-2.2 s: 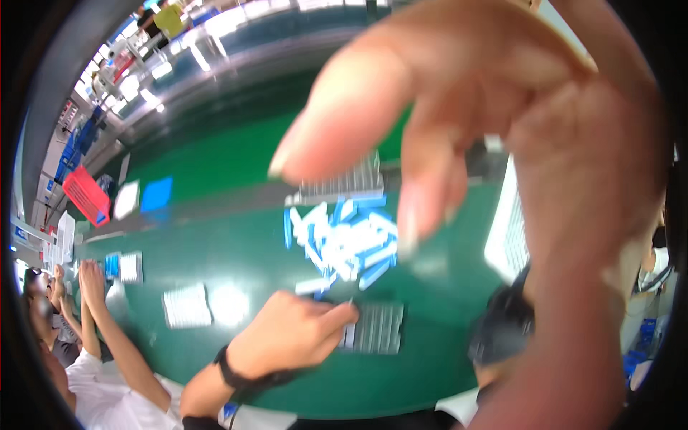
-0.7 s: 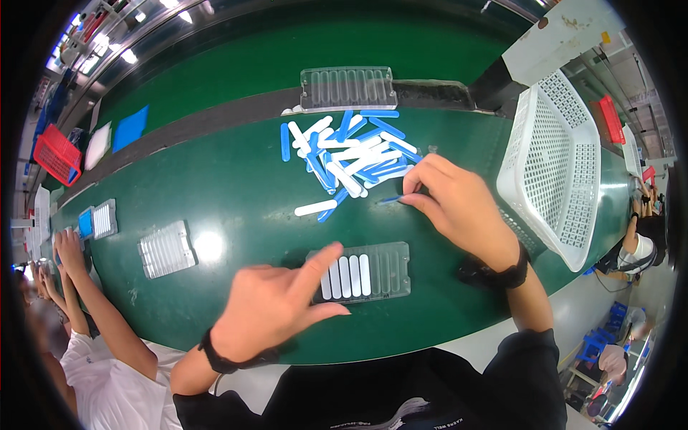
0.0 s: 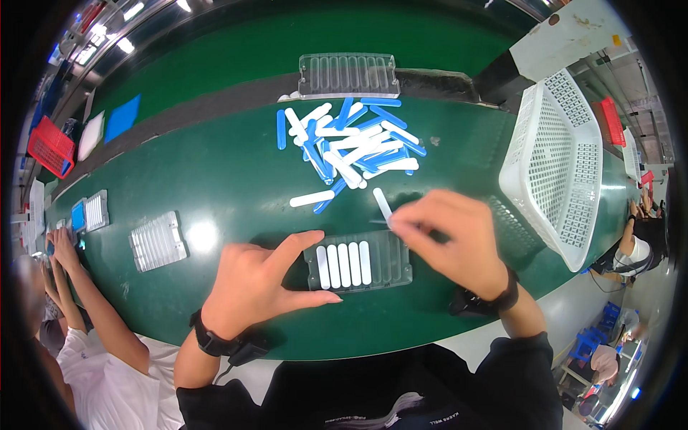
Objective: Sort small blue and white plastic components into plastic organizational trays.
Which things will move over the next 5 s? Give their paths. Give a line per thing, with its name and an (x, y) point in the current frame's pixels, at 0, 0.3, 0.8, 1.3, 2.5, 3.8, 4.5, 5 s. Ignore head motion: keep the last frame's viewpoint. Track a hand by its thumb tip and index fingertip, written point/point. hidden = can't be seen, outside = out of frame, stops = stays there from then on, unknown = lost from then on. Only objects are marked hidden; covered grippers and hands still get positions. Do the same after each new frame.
clear slotted plastic tray: (358, 261) (358, 261) (358, 261) (358, 261) (358, 261) (352, 260) (355, 264) (366, 303)
blue and white plastic strip: (387, 223) (377, 257) (371, 247) (374, 262) (374, 262) (374, 262) (375, 264) hidden
blue and white plastic strip: (383, 205) (383, 205) (383, 205) (382, 205) (396, 219) (391, 258) (397, 258) hidden
blue and white plastic strip: (312, 198) (312, 198) (305, 205) (312, 206) (318, 201) (380, 260) (387, 261) hidden
left hand: (331, 297)/(313, 238) (333, 300)/(316, 238) (294, 210)/(292, 203) (296, 212)/(300, 218) (298, 209)/(300, 214) (368, 302)/(374, 270) (338, 284)/(297, 271) (302, 300)/(301, 303)
right hand: (399, 231)/(400, 218) (378, 300)/(377, 267) (395, 287)/(378, 258) (390, 212)/(403, 202) (405, 226)/(400, 223) (407, 283)/(404, 250) (383, 281)/(383, 246) (393, 265)/(371, 259)

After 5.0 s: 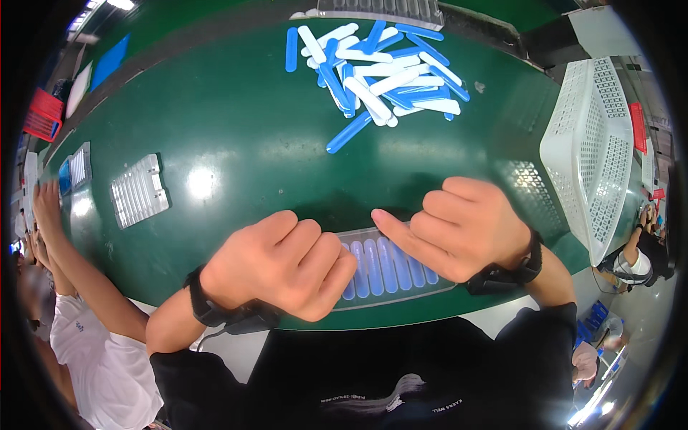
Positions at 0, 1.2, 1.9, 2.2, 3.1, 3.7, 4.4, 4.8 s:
clear slotted plastic tray: (382, 269) (381, 267) (222, 206) (132, 161) (66, 184) stops
clear slotted plastic tray: (140, 190) (140, 190) (140, 190) (140, 190) (340, 263) (351, 255) stops
blue and white plastic strip: hidden hidden (287, 174) (239, 114) hidden hidden hidden hidden
blue and white plastic strip: hidden hidden (329, 162) (281, 103) hidden hidden hidden hidden
blue and white plastic strip: hidden hidden (314, 166) (266, 107) hidden hidden hidden hidden
blue and white plastic strip: hidden hidden hidden hidden hidden hidden (326, 145) (315, 131)
left hand: (304, 260)/(304, 264) (311, 262)/(307, 262) (268, 200)/(266, 199) (171, 187)/(180, 189) (377, 287)/(358, 214) (307, 116)/(321, 87) (302, 147)/(293, 141) (298, 137)/(283, 133)
right hand: (417, 225)/(393, 216) (420, 215)/(399, 210) (327, 224)/(296, 119) (286, 163)/(267, 68) (155, 118)/(166, 67) (396, 98)/(403, 93) (372, 122)/(370, 111) (375, 126)/(369, 117)

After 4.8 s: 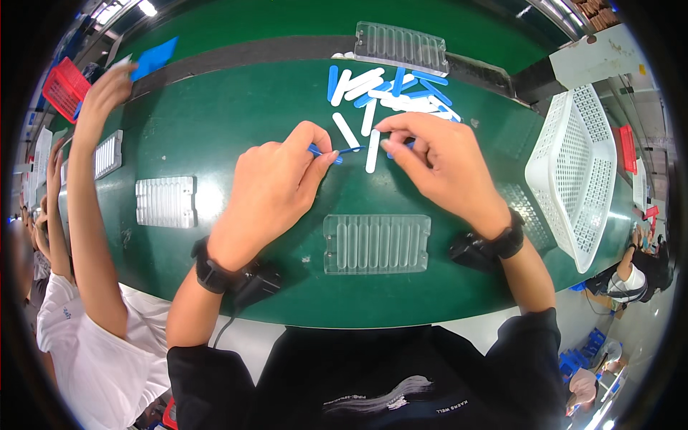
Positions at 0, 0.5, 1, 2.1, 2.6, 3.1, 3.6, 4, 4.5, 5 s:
blue and white plastic strip: (344, 152) (350, 144) (348, 139) (311, 230) (336, 230) (339, 225) stops
blue and white plastic strip: (373, 150) (394, 148) (399, 152) (363, 244) (360, 235) (360, 225) stops
blue and white plastic strip: (325, 154) (325, 154) (325, 154) (325, 154) (325, 154) (325, 154) (325, 154) (322, 154) (324, 165) (356, 161)
blue and white plastic strip: hidden hidden hidden (417, 150) (417, 150) (417, 150) (415, 149) (413, 148) (415, 157) (401, 179)
left hand: (330, 155)/(319, 150) (331, 152)/(323, 161) (333, 149)/(327, 165) (316, 259)/(302, 221) (328, 235)/(309, 255) (336, 271)/(341, 232) (330, 258)/(333, 220) (306, 163)/(306, 149) (299, 167)/(293, 162) (333, 175)/(337, 181)
right hand: (392, 150)/(388, 143) (396, 161)/(405, 158) (400, 161)/(401, 130) (387, 274)/(384, 256) (378, 267)/(368, 244) (378, 259)/(367, 242) (431, 155)/(427, 146) (430, 157)/(432, 151) (424, 160)/(422, 151) (407, 179)/(396, 173)

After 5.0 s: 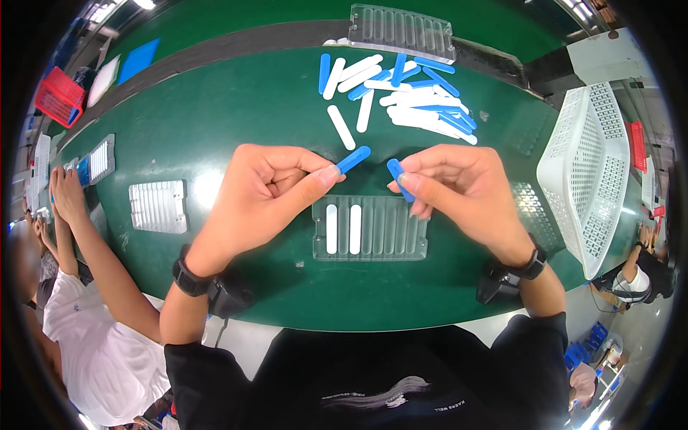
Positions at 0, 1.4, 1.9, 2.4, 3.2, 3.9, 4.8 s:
blue and white plastic strip: (350, 161) (344, 212) (345, 228) stops
blue and white plastic strip: (401, 180) (380, 219) (379, 229) stops
blue and white plastic strip: (341, 127) (341, 127) (341, 127) (339, 137) (341, 144) (342, 156) (348, 163)
blue and white plastic strip: hidden hidden hidden (417, 122) (410, 168) (406, 181) (404, 179)
left hand: (326, 175)/(332, 181) (326, 253)/(344, 214) (322, 253)/(342, 227) (324, 141)/(332, 129) (318, 147)/(319, 151) (321, 157)/(325, 160) (326, 166)/(331, 169)
right hand: (407, 180)/(396, 172) (406, 267)/(394, 232) (404, 254)/(401, 242) (447, 134)/(450, 123) (431, 164)/(415, 146) (429, 169)/(417, 165) (422, 184)/(417, 171)

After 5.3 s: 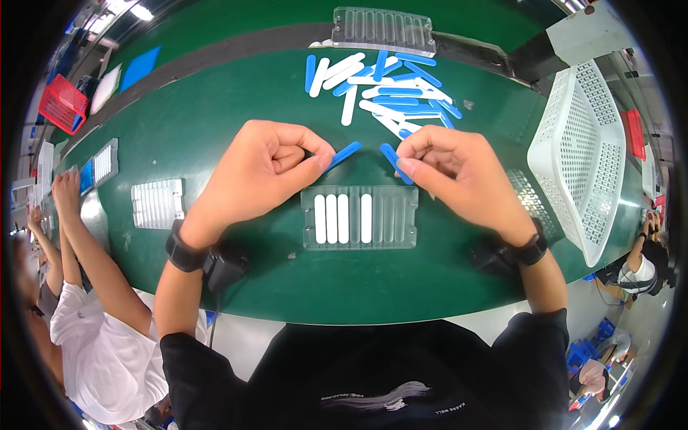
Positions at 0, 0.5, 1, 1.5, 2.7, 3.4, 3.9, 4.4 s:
clear slotted plastic tray: (359, 217) (359, 217) (359, 217) (359, 217) (359, 217) (359, 217) (359, 217) (336, 188)
blue and white plastic strip: (320, 218) (320, 218) (320, 218) (320, 218) (320, 218) (320, 218) (320, 218) (288, 184)
blue and white plastic strip: (343, 218) (343, 218) (343, 218) (343, 218) (343, 218) (343, 218) (343, 218) (313, 187)
blue and white plastic strip: (331, 218) (331, 218) (331, 218) (331, 218) (331, 218) (331, 218) (331, 218) (298, 187)
blue and white plastic strip: (367, 218) (367, 218) (367, 218) (367, 218) (367, 218) (367, 218) (367, 218) (338, 191)
blue and white plastic strip: (342, 156) (353, 211) (358, 214) (353, 218) (353, 218) (353, 218) (353, 218) (333, 186)
blue and white plastic strip: (396, 163) (387, 186) (381, 214) (378, 219) (378, 219) (378, 219) (378, 219) (354, 191)
blue and white plastic strip: (349, 105) (349, 105) (349, 105) (353, 101) (353, 138) (396, 201) (388, 217) (360, 196)
blue and white plastic strip: hidden hidden (424, 143) (424, 136) (431, 148) (410, 186) (399, 219) (375, 198)
left hand: (320, 163)/(323, 166) (335, 202)/(352, 194) (341, 253)/(341, 228) (324, 123)/(320, 113) (331, 150)/(338, 146) (366, 206)/(387, 187) (362, 259)/(376, 228) (199, 219)/(163, 167)
right hand: (405, 171)/(404, 164) (411, 198)/(401, 189) (406, 257)/(401, 238) (437, 145)/(444, 137) (439, 158)/(433, 152) (430, 211)/(430, 199) (418, 262)/(411, 236) (380, 221)/(367, 155)

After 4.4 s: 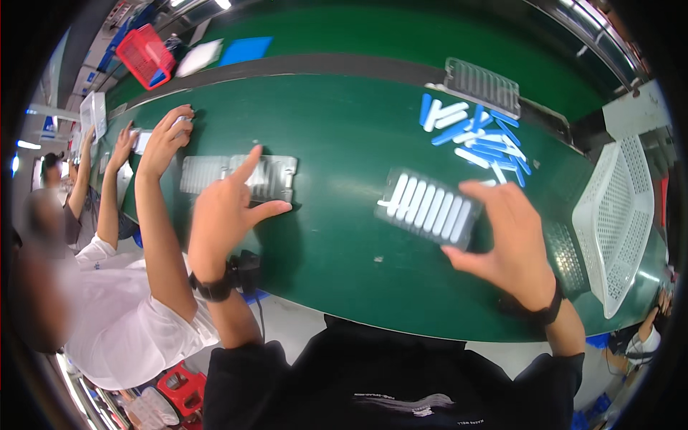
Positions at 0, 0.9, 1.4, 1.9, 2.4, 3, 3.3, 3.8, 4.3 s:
clear slotted plastic tray: (429, 209) (235, 110) stops
clear slotted plastic tray: (264, 180) (400, 266) (420, 255) stops
blue and white plastic strip: hidden hidden (440, 127) (444, 157) (442, 166) (441, 158) (439, 161) (438, 245) (433, 243)
blue and white plastic strip: hidden hidden (490, 174) (505, 187) (505, 185) (499, 188) (494, 188) (456, 263) (450, 255)
left hand: (286, 205)/(261, 148) (414, 304)/(423, 243) (433, 137)/(424, 129) (426, 158)/(418, 158) (423, 166)/(418, 166) (426, 158)/(430, 164) (420, 165)/(423, 167) (416, 267)/(402, 263) (405, 288)/(429, 255)
right hand: (455, 243)/(463, 187) (355, 145)/(362, 116) (498, 179)/(506, 174) (514, 190)/(512, 180) (507, 195)/(511, 173) (503, 196)/(504, 177) (498, 197)/(500, 178) (462, 259)/(462, 250) (443, 304)/(442, 265)

